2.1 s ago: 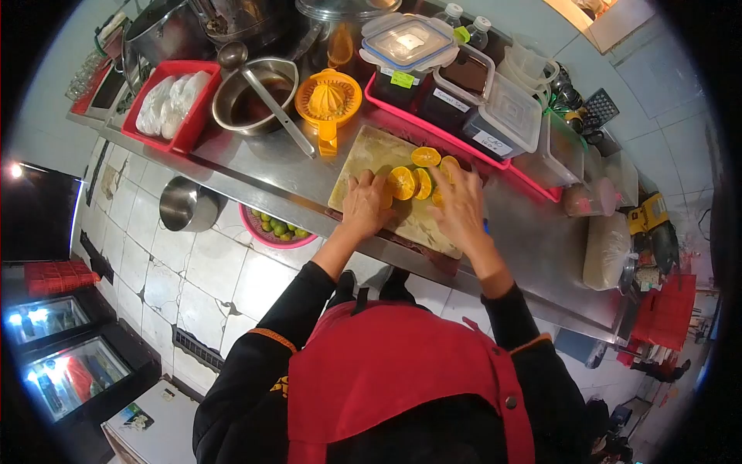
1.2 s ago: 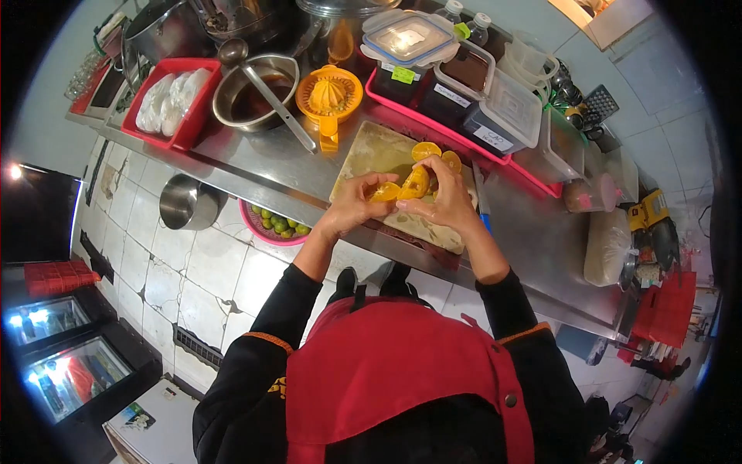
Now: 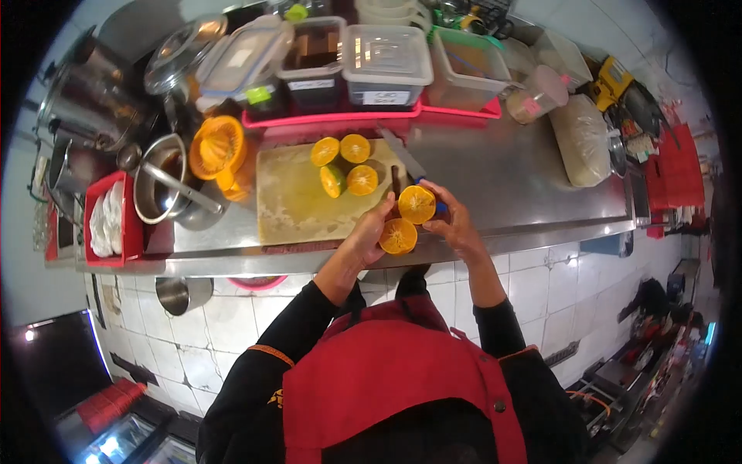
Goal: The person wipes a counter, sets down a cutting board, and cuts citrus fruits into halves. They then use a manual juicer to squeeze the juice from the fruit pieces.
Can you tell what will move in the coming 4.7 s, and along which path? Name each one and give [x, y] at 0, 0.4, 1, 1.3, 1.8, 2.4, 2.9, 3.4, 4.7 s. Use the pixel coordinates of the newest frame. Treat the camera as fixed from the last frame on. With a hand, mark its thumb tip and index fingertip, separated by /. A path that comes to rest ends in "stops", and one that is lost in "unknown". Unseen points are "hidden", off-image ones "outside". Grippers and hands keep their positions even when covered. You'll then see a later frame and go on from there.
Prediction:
orange citrus half: [398, 237] [493, 200] [544, 173] [564, 162] [563, 165] [562, 168] [545, 175] [553, 183] [552, 401]
orange citrus half with blemish: [416, 204] [500, 176] [573, 180] [574, 167] [563, 164] [561, 162] [541, 154] [551, 160] [556, 411]
left hand: [385, 190]/[410, 202] [488, 167]/[497, 173] [569, 165]/[557, 171] [567, 159]/[564, 166] [559, 157]/[553, 163] [556, 153]/[552, 172] [534, 148]/[541, 155] [550, 157]/[549, 162] [594, 242]/[611, 229]
right hand: [422, 223]/[424, 186] [644, 232]/[622, 227] [596, 215]/[592, 222] [586, 214]/[581, 218] [568, 212]/[563, 216] [576, 226]/[571, 229] [598, 207]/[583, 197] [622, 209]/[615, 208] [550, 417]/[563, 407]

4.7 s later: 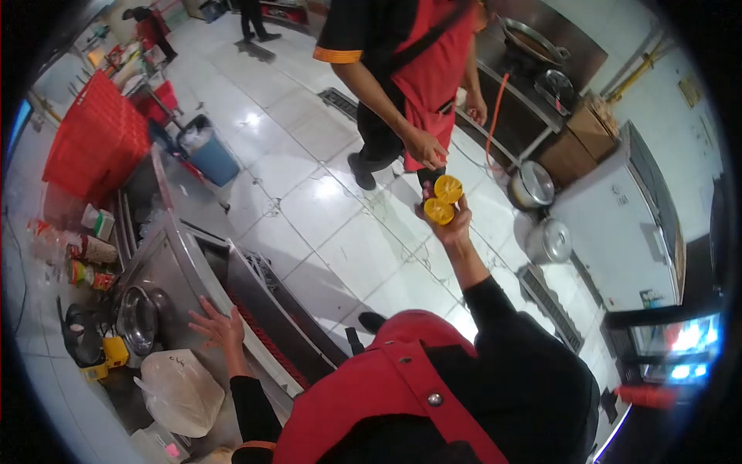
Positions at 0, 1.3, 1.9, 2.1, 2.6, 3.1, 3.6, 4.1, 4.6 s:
orange citrus half: [438, 211] [523, 249] hidden hidden hidden hidden hidden hidden hidden
orange citrus half with blemish: [448, 189] [544, 240] hidden hidden hidden hidden hidden hidden hidden
left hand: [234, 312]/[202, 299] [230, 313]/[200, 301] [233, 306]/[200, 302] [231, 320]/[214, 318] unknown
right hand: [460, 193]/[437, 181] [546, 244]/[538, 228] [459, 244]/[444, 248] [379, 250]/[374, 258] [209, 387]/[216, 389] outside outside outside outside

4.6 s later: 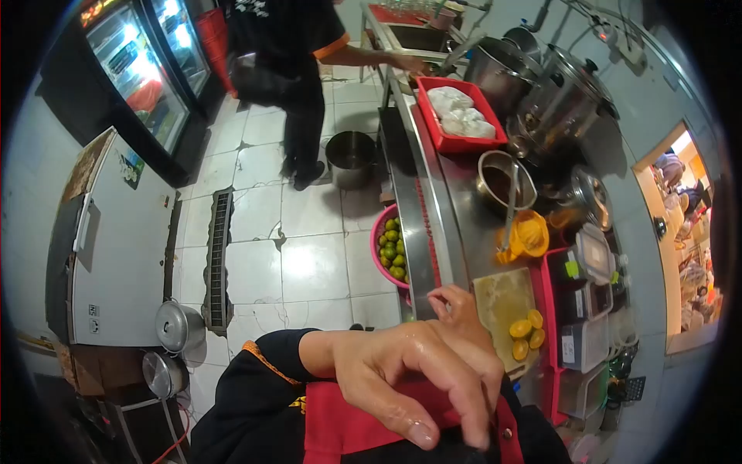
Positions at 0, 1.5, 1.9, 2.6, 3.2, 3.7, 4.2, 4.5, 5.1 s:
orange citrus half with blemish: hidden [427, 84] [427, 84] [417, 72] hidden hidden hidden hidden hidden
left hand: [415, 453]/[457, 450] [377, 86]/[376, 79] [412, 82]/[413, 71] [410, 81]/[410, 75] [412, 88]/[416, 76] [401, 80]/[399, 66] [321, 152]/[316, 150] [299, 203]/[296, 204] [307, 248]/[305, 247]
right hand: [435, 298]/[435, 296] [423, 91]/[432, 83] [419, 90]/[435, 83] [412, 78]/[414, 69] [417, 85]/[417, 75] [417, 83]/[420, 74] [358, 135]/[358, 134] [366, 226]/[367, 225] [382, 233]/[385, 227]

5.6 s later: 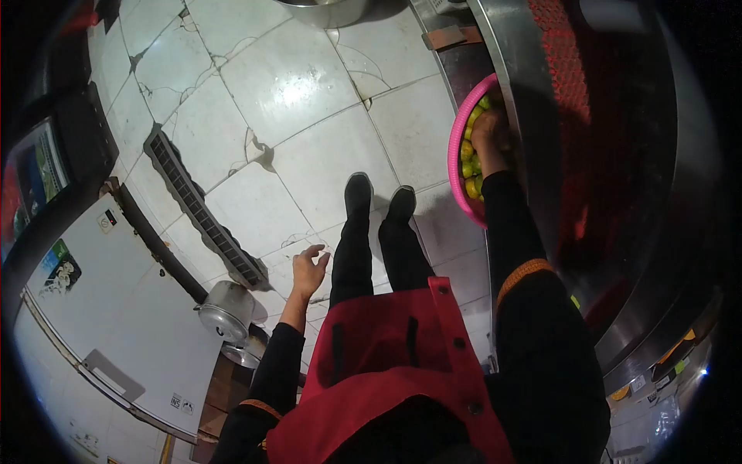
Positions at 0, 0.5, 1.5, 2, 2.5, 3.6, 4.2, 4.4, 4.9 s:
blue-handled knife: hidden hidden [599, 417] [599, 417] [596, 425] [635, 408] [608, 417] [618, 417] [623, 411]
yellow-green citrus fruit: hidden hidden [620, 440] [608, 445] [619, 401] [621, 400] [622, 398] [622, 403] [617, 404]
left hand: [327, 256]/[323, 248] [327, 251]/[322, 243] [613, 463]/[642, 395] [607, 447]/[621, 426] [615, 403]/[627, 386] [617, 400]/[624, 389] [620, 399]/[625, 386] [620, 404]/[626, 391] [614, 403]/[621, 395]
right hand: [480, 112]/[484, 110] [479, 126]/[492, 115] outside/[636, 456] [596, 395]/[606, 395] [585, 423]/[595, 421] [610, 408]/[619, 402] [587, 414]/[595, 409] [595, 413]/[601, 406] [600, 403]/[604, 394]

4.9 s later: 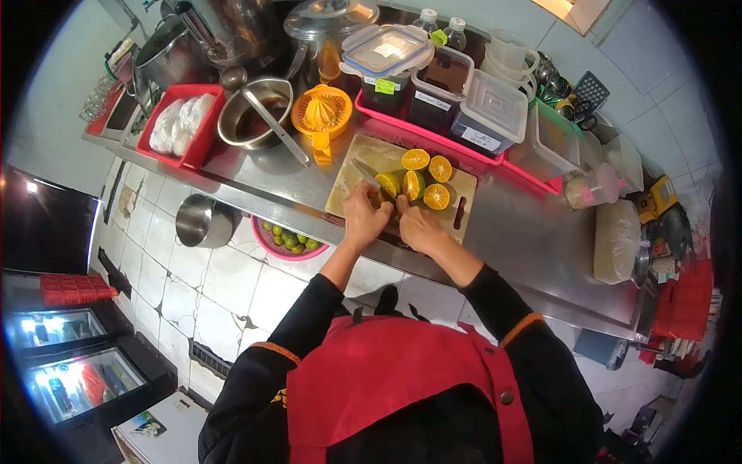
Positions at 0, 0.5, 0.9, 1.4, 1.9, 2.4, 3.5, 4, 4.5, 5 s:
blue-handled knife: [378, 186] [478, 217] [474, 190] [480, 223] stops
yellow-green citrus fruit: [380, 195] [378, 200] [378, 199] [378, 199] [378, 198] [378, 198] [360, 147] [363, 144] [362, 149] hidden
orange manual juicer: [321, 113] [321, 113] [321, 113] [321, 113] [321, 113] [325, 113] [359, 159] [359, 159] [354, 158] [360, 159]
green-skinned citrus half: [390, 182] [390, 182] [390, 182] [392, 189] [421, 181] [445, 200] stops
green-skinned citrus half: [413, 184] [413, 184] [413, 184] [424, 175] [436, 163] [425, 175] hidden hidden hidden hidden
left hand: [384, 199]/[373, 190] [387, 204]/[374, 182] [385, 201]/[378, 185] [385, 196]/[383, 187] [360, 136]/[328, 107] [344, 136]/[296, 131] [360, 195]/[320, 152] [360, 196]/[319, 153] [357, 193]/[318, 153] [358, 195]/[322, 157]
right hand: [408, 218]/[408, 210] [480, 240]/[486, 231] [464, 220]/[467, 197] [405, 211]/[394, 185] [429, 179]/[450, 160] [378, 200]/[376, 169] [358, 158]/[355, 132] [353, 136]/[374, 143] [350, 145]/[367, 150] [360, 135]/[371, 144]

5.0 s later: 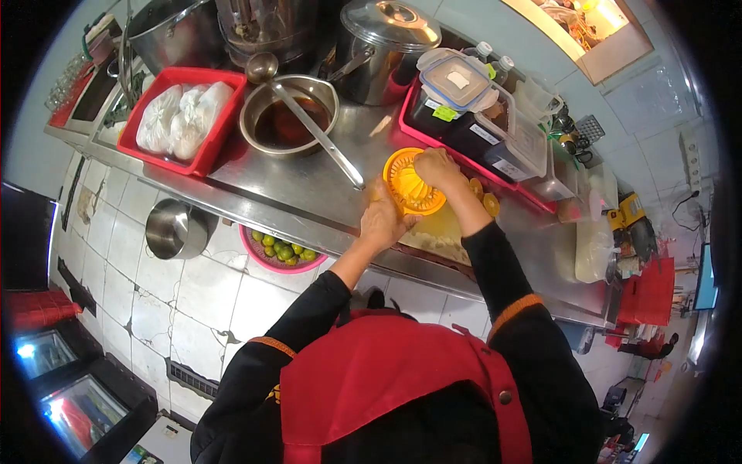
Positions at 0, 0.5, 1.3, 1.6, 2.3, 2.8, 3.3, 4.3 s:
green-skinned citrus half: [481, 222] [481, 222] [428, 165] [423, 172] [425, 171] [418, 162] [421, 169] [443, 214]
right hand: [422, 160]/[425, 168] [431, 178]/[439, 175] [425, 169]/[435, 149] [424, 185]/[425, 161] [426, 183]/[424, 165] [411, 155]/[431, 168] [419, 166]/[428, 167] [454, 190]/[459, 183]

